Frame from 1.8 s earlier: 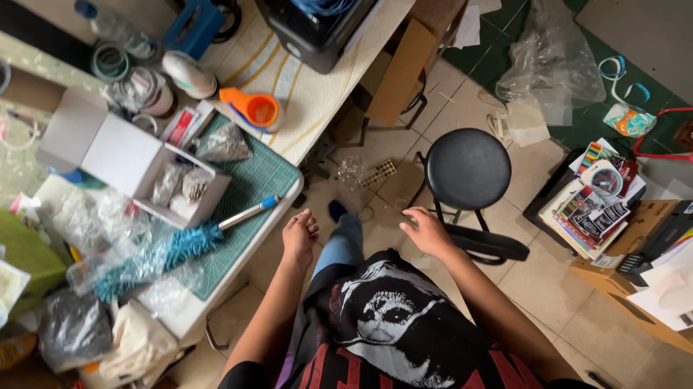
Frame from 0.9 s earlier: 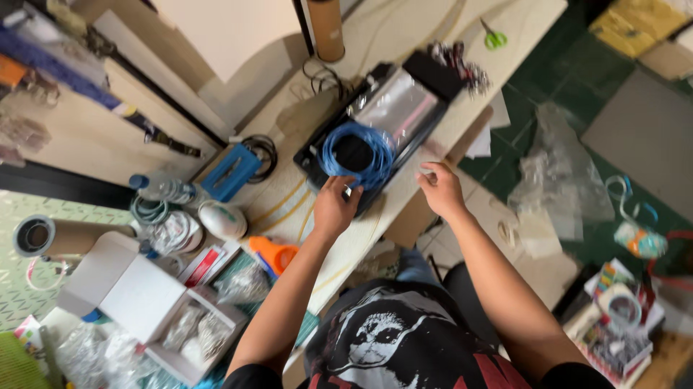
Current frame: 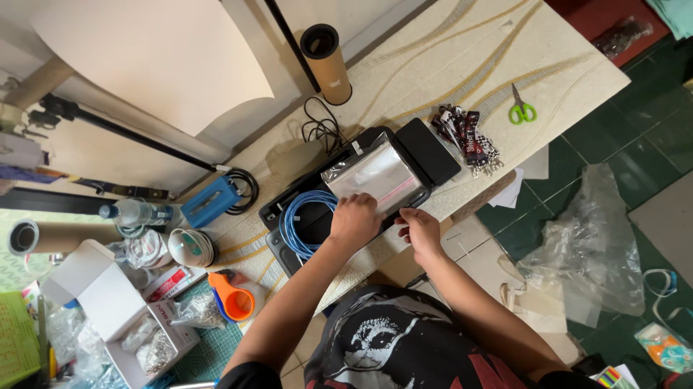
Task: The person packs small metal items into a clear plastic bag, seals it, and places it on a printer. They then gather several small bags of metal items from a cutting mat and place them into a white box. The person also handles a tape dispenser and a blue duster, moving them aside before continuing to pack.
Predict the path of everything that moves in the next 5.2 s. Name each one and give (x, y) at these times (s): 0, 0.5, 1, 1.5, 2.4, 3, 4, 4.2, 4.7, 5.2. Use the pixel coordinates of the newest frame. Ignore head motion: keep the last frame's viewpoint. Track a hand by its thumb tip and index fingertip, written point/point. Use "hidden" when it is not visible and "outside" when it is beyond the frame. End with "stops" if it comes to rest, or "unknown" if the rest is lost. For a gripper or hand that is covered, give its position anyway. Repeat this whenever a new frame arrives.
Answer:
pack of clear plastic bags: (376, 179) (396, 190) (420, 211) (406, 195) (298, 236) (315, 247) (317, 238) (320, 243) (319, 252) (304, 249)
left hand: (377, 215)/(371, 212) (405, 234)/(404, 228) (384, 209)/(373, 188) (397, 217)/(395, 198) (265, 252)/(260, 244) (290, 254)/(291, 252) (293, 280)/(295, 274) (295, 284)/(298, 279) (297, 290)/(299, 281) (276, 264)/(278, 262)
right hand: (405, 211)/(401, 214) (417, 203)/(418, 214) (438, 210)/(436, 212) (431, 221)/(422, 209) (344, 235)/(337, 224) (377, 248)/(375, 240) (343, 266)/(344, 249) (347, 269)/(349, 252) (348, 275)/(348, 260) (347, 267)/(346, 263)

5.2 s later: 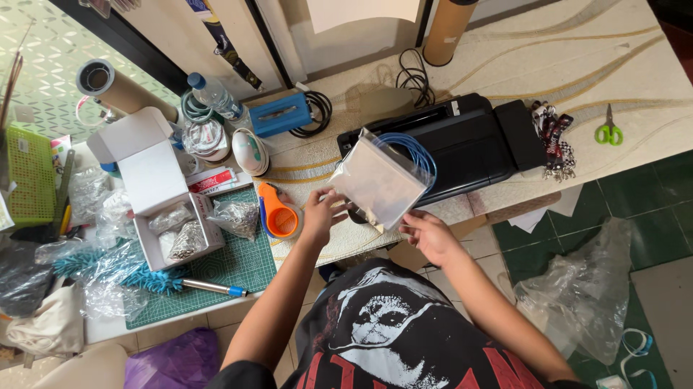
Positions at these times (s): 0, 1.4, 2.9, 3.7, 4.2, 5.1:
pack of clear plastic bags: (377, 182) (387, 178) (385, 183) (382, 188) (386, 193) (395, 192)
single clear plastic bag: hidden hidden hidden hidden (433, 194) (450, 166)
left hand: (336, 190)/(335, 189) (359, 198)/(359, 194) (361, 204)/(358, 201) (361, 192)/(359, 188) (361, 198)/(358, 199) (365, 198)/(365, 202)
right hand: (407, 214)/(405, 212) (399, 223)/(403, 208) (411, 217)/(417, 213) (448, 192)/(442, 185) (440, 200)/(453, 194) (467, 171)/(482, 153)

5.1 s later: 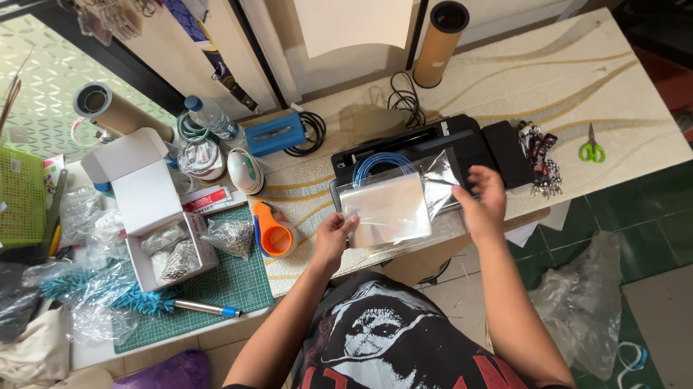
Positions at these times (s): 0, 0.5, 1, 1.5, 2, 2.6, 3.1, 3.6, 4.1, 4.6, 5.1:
pack of clear plastic bags: (384, 211) (381, 210) (387, 210) (391, 209) (387, 207) (376, 204) (369, 198) (384, 213) (432, 207) (459, 194) (440, 188)
single clear plastic bag: (436, 186) (434, 191) (433, 189) (435, 193) (442, 189) (520, 183) (541, 130) stops
left hand: (355, 218)/(355, 221) (351, 217)/(352, 219) (359, 215)/(359, 215) (361, 213)/(362, 215) (355, 207)/(363, 208) (341, 204)/(348, 204) (348, 214)/(347, 210) (351, 236)/(351, 228) (393, 204)/(394, 194) (426, 158)/(436, 155) (409, 147)/(417, 150)
right hand: (453, 191)/(466, 173) (457, 191)/(457, 188) (445, 189)/(438, 196) (431, 203)/(424, 201) (434, 198)/(434, 195) (595, 164)/(596, 157) (502, 186)/(498, 184) (424, 196)/(423, 195) (470, 187)/(472, 184) (518, 165)/(514, 162) (478, 153)/(475, 164)

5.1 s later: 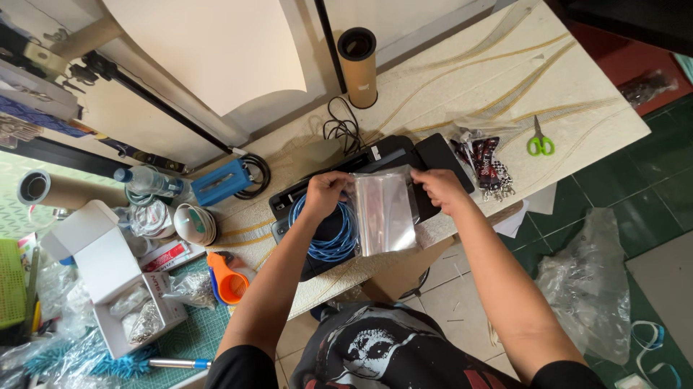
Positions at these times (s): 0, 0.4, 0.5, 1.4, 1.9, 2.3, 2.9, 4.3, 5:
pack of clear plastic bags: (384, 212) (384, 213) (384, 213) (323, 250) (294, 261) (284, 256) (345, 240) (328, 225) (329, 224)
left hand: (346, 176)/(354, 177) (342, 180)/(345, 177) (342, 182)/(346, 180) (279, 227)/(270, 225) (291, 236)/(270, 212) (239, 235)/(240, 208) (284, 257)/(277, 229) (301, 254)/(304, 255) (300, 247)/(301, 252)
right hand: (416, 170)/(418, 180) (416, 189)/(416, 192) (415, 188)/(415, 191) (361, 209)/(362, 213) (313, 204)/(317, 210) (313, 242)/(310, 224) (375, 209)/(369, 187) (375, 250)/(375, 250) (384, 245)/(382, 248)

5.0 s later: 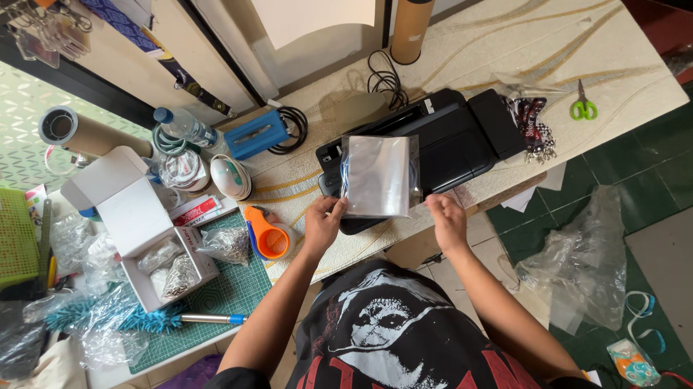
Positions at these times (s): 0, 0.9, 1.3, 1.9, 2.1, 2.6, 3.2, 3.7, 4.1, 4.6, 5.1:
pack of clear plastic bags: (379, 176) (387, 177) (451, 127) (444, 138) stops
single clear plastic bag: (526, 91) (526, 91) (526, 91) (511, 55) (415, 126) (327, 252) outside outside (126, 336) (116, 295) (95, 311)
left hand: (345, 200)/(343, 206) (340, 190)/(340, 201) (443, 192)/(441, 168) (435, 196)/(427, 157) (395, 178)/(359, 153) (293, 258)/(301, 244) outside outside outside (108, 326)/(100, 316) (67, 328)/(72, 327)
right hand: (432, 199)/(427, 203) (418, 192)/(418, 196) (468, 145)/(473, 145) (519, 78)/(529, 60) (448, 126)/(447, 113) (333, 212)/(323, 204) (201, 347)/(197, 302) (143, 388)/(109, 342) (160, 312)/(150, 301) (147, 298)/(145, 298) (115, 303)/(122, 299)

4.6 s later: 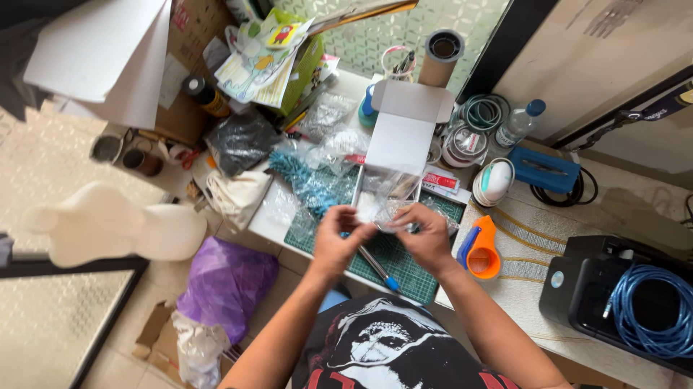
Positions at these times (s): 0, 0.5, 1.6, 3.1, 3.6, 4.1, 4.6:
single clear plastic bag: (384, 207) (368, 208) (424, 261) (387, 240) (398, 246) (407, 266) (406, 262)
small bag of silver metal pieces: hidden hidden (398, 225) (352, 232) (374, 235) (395, 243) (404, 238)
left hand: (373, 228)/(356, 210) (349, 203)/(348, 203) (388, 220)/(411, 216) (368, 235)/(372, 231) (378, 244)/(384, 232) (413, 251)/(411, 254) (416, 229)/(423, 201)
right hand: (394, 228)/(397, 228) (376, 212)/(379, 213) (441, 271)/(450, 271) (395, 223)/(398, 224) (405, 226)/(407, 228) (423, 248)/(424, 250) (426, 240)/(427, 240)

